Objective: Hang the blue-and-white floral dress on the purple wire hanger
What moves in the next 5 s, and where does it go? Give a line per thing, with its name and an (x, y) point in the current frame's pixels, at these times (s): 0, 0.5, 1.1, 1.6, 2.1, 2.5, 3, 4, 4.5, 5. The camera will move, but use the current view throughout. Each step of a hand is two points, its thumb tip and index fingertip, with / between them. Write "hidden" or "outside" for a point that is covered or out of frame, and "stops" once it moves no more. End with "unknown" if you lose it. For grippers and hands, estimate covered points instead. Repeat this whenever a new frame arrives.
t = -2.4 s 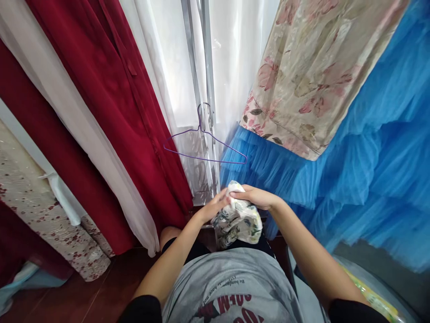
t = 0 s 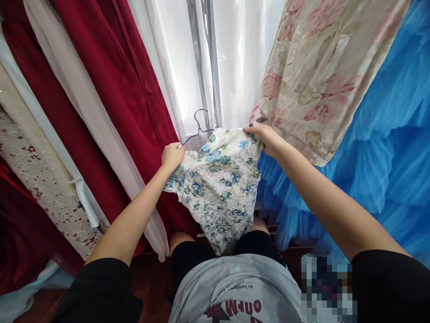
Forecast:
blue-and-white floral dress: (218, 187) (162, 232) (219, 183) (224, 193) (219, 191) (226, 184) (229, 181) (224, 190) (229, 183) (254, 205)
purple wire hanger: (202, 133) (168, 172) (230, 133) (227, 146) stops
left hand: (187, 144)/(181, 154) (198, 139)/(204, 157) (177, 174)/(196, 168) (210, 214)/(208, 210) (209, 225)/(208, 221) (233, 213)/(232, 205) (234, 200)/(234, 203) (223, 143)/(224, 148) (182, 172)/(182, 174) (221, 190)/(224, 192)
right hand: (241, 126)/(242, 133) (219, 193)/(210, 152) (256, 151)/(261, 139) (255, 169)/(260, 144) (231, 195)/(234, 203) (236, 206)/(236, 215) (231, 194)/(231, 202) (228, 153)/(230, 159) (224, 181)/(227, 187) (268, 212)/(268, 219)

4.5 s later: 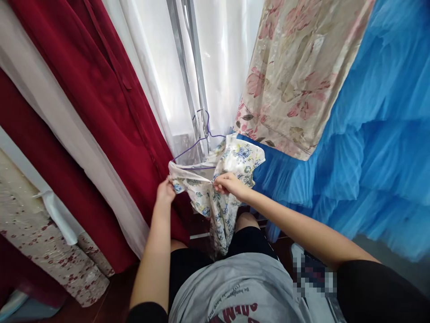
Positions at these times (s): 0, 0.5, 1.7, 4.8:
blue-and-white floral dress: (220, 184) (247, 205) (215, 230) (206, 233)
left hand: (171, 176)/(171, 178) (213, 192)/(216, 194) unknown
right hand: (216, 182)/(219, 189) (260, 211)/(261, 217) (235, 207)/(235, 210) (268, 296)/(221, 248)

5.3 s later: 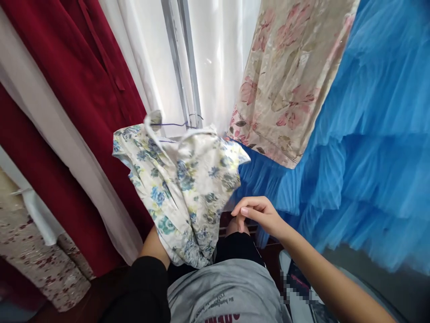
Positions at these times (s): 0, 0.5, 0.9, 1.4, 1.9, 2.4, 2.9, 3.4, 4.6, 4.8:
blue-and-white floral dress: (186, 207) (190, 197) (192, 196) (193, 197) (195, 189) (195, 190) (196, 189) (197, 187) (197, 208) (201, 221)
right hand: (240, 208)/(233, 215) (206, 203)/(209, 211) (205, 195)/(206, 205) (203, 204)/(206, 210) (197, 178)/(200, 185) (199, 152)/(199, 156) (199, 155)/(203, 160) (200, 154)/(201, 160) (204, 212)/(207, 220) (213, 216)/(217, 225)

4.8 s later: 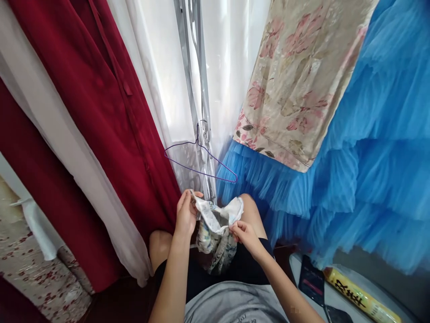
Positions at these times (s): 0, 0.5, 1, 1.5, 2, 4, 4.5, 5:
blue-and-white floral dress: (217, 229) (239, 243) (240, 234) (238, 207) (216, 204) (151, 247) (208, 191) (211, 203)
purple wire hanger: (199, 157) (199, 157) (199, 157) (199, 157) (199, 157) (156, 184) (225, 142) (215, 167)
left hand: (192, 192)/(195, 195) (240, 205)/(244, 207) (227, 230)/(224, 233) (223, 226)/(221, 223) (192, 203)/(190, 199) (173, 134)/(181, 159) unknown
right hand: (228, 223)/(232, 232) (241, 221)/(238, 230) (256, 225)/(257, 223) (252, 160)/(251, 159) (224, 156)/(226, 158) (209, 189)/(196, 163) (246, 163)/(249, 148) (241, 176)/(240, 153)

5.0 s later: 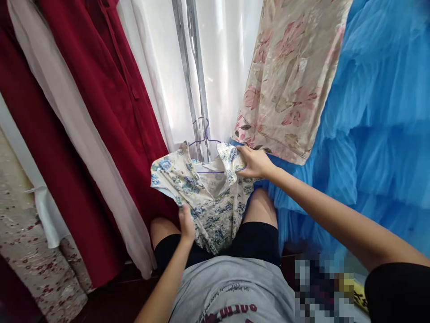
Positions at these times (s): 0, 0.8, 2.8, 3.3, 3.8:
blue-and-white floral dress: (208, 196) (208, 189) (215, 188) (215, 193) (233, 200)
right hand: (237, 169)/(236, 147) (217, 204)/(220, 213) (214, 160)/(222, 161) (218, 179)/(221, 184) (231, 187)/(233, 191)

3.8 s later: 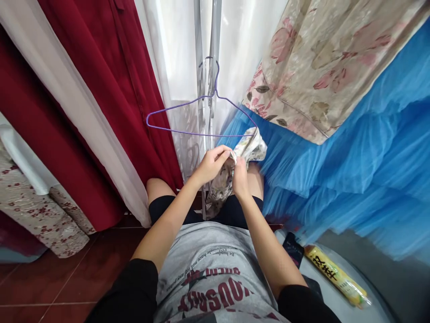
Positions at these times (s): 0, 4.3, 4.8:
blue-and-white floral dress: (230, 172) (146, 192) (185, 165)

